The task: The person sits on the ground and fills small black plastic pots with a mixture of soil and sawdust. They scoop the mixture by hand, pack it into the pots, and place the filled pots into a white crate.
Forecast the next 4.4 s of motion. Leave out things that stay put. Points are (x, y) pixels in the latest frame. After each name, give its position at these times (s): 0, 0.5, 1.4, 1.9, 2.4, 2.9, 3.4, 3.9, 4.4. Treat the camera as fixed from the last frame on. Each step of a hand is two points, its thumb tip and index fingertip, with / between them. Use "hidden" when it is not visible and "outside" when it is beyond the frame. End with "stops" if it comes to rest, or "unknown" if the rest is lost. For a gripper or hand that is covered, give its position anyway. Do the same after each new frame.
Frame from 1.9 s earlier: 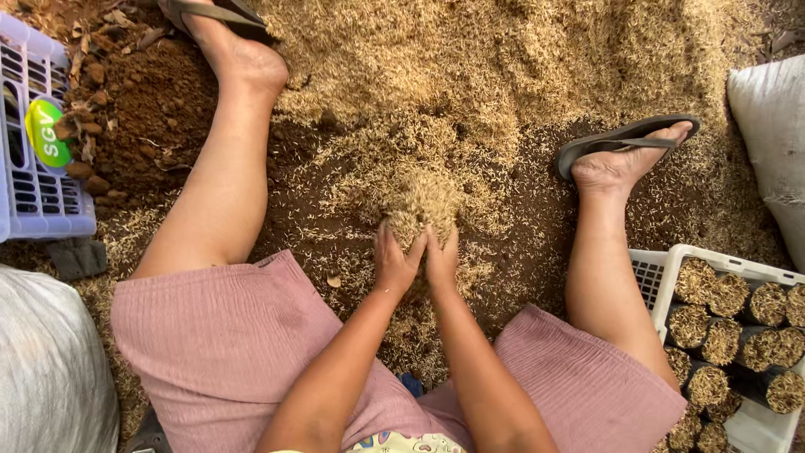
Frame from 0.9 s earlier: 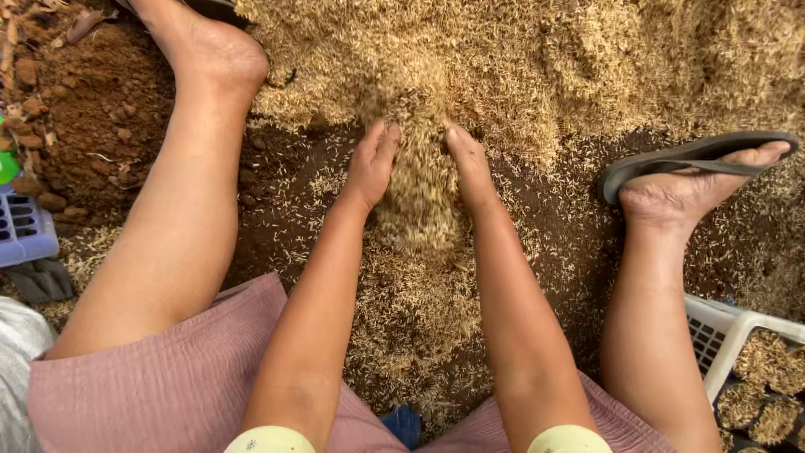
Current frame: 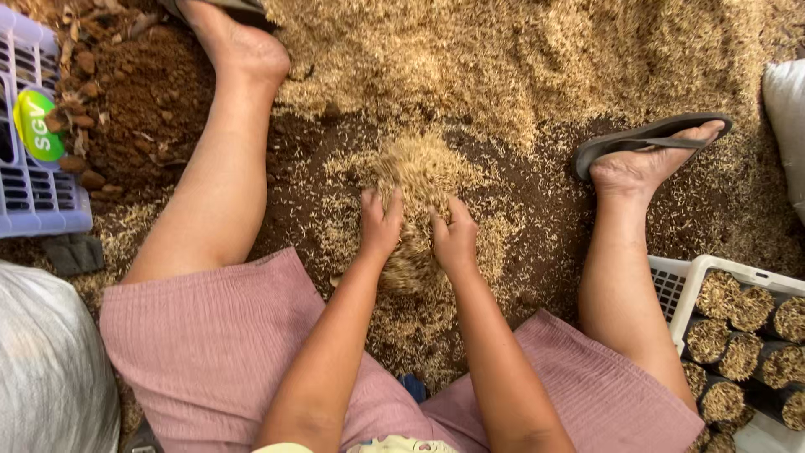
small heap of soil and sawdust mixture: (418, 201) (423, 207) (410, 221) (410, 221) (410, 221) (410, 221) (410, 221) (403, 199) (416, 200)
left hand: (398, 192)/(390, 189) (410, 188)/(385, 162) (435, 213)/(434, 214) (350, 221)/(345, 210) (340, 238)/(320, 224) (406, 275)/(389, 268) (378, 192)/(367, 199) outside (367, 120)/(362, 105)
right hand: (434, 211)/(445, 194) (470, 237)/(482, 212) (442, 233)/(456, 213) (475, 295)/(477, 286) (436, 255)/(452, 248) (443, 310)/(452, 312) (402, 269)/(406, 255) (382, 190)/(370, 178) (459, 204)/(458, 199)

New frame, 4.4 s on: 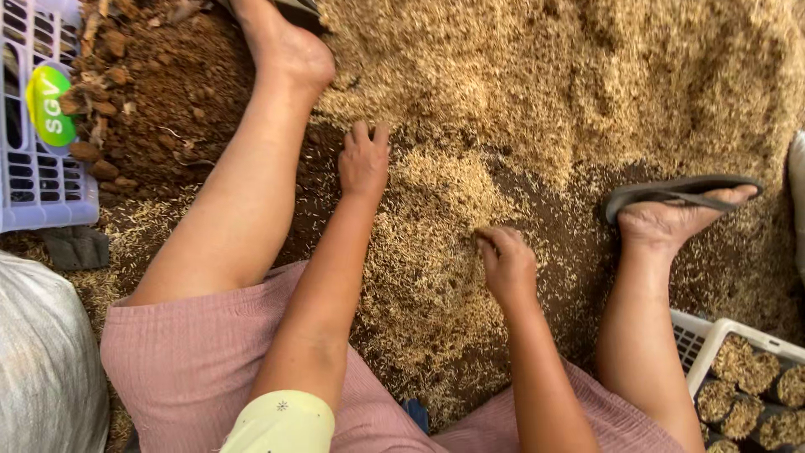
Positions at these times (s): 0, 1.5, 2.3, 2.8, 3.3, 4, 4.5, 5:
small heap of soil and sawdust mixture: (434, 233) (421, 238) (415, 239) (415, 239) (421, 282) (437, 269) (447, 276) (430, 238)
left hand: (384, 144)/(380, 128) (391, 265)/(389, 245) (359, 344)/(345, 331) (336, 281)/(313, 265) (394, 313)/(380, 287) (378, 279)/(361, 260) (419, 283)/(415, 263) (413, 263)/(383, 227)
right hand: (481, 241)/(480, 234) (488, 286)/(474, 282) (430, 399)/(430, 391) (374, 419)/(368, 405) (386, 331)/(385, 315) (393, 309)/(395, 288) (418, 294)/(415, 269) (435, 273)/(477, 237)

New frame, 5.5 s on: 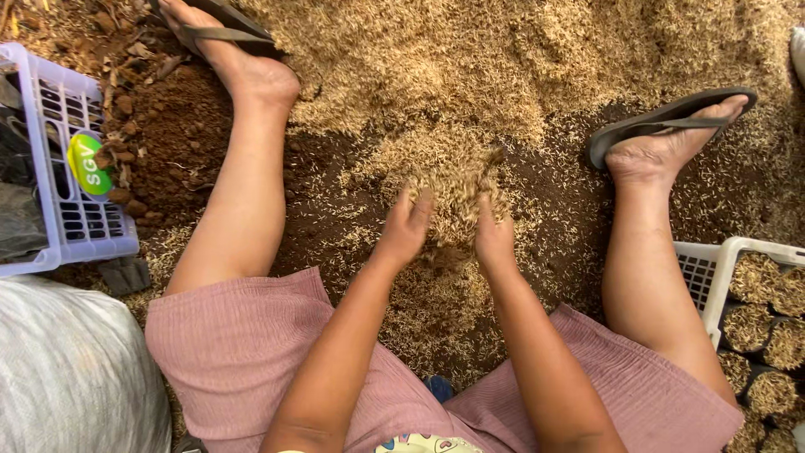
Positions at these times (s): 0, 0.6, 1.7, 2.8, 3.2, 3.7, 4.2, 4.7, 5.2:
small heap of soil and sawdust mixture: (450, 199) (439, 188) (443, 213) (443, 213) (436, 215) (443, 216) (434, 210) (441, 221) (441, 221)
left hand: (427, 194)/(404, 180) (407, 141)/(390, 129) (374, 228)/(367, 221) (432, 231)/(428, 217) (368, 199)/(356, 187) (368, 199)/(353, 186) (371, 199)/(357, 187) (372, 201)/(362, 191) (371, 192)/(366, 181)
right hand: (480, 198)/(496, 208) (482, 138)/(479, 131) (424, 310)/(411, 296) (444, 223)/(436, 213) (504, 197)/(502, 188) (459, 92)/(475, 77) (466, 172)/(466, 173) (499, 183)/(495, 169) (549, 107)/(553, 79)

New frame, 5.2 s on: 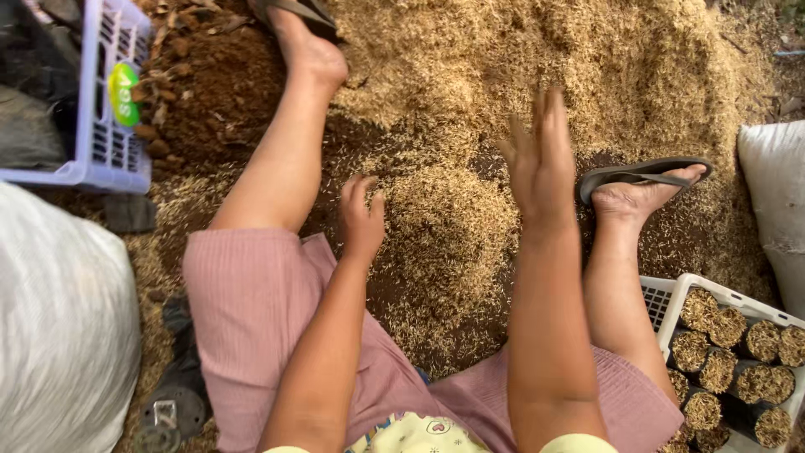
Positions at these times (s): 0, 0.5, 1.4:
small crumpled black plastic pot: (177, 315) (177, 315) (148, 307)
left hand: (379, 195)/(374, 184) (411, 215)/(398, 176) (134, 312)/(124, 301)
right hand: (555, 134)/(555, 115) (458, 293)/(454, 282) (458, 313)/(455, 299)

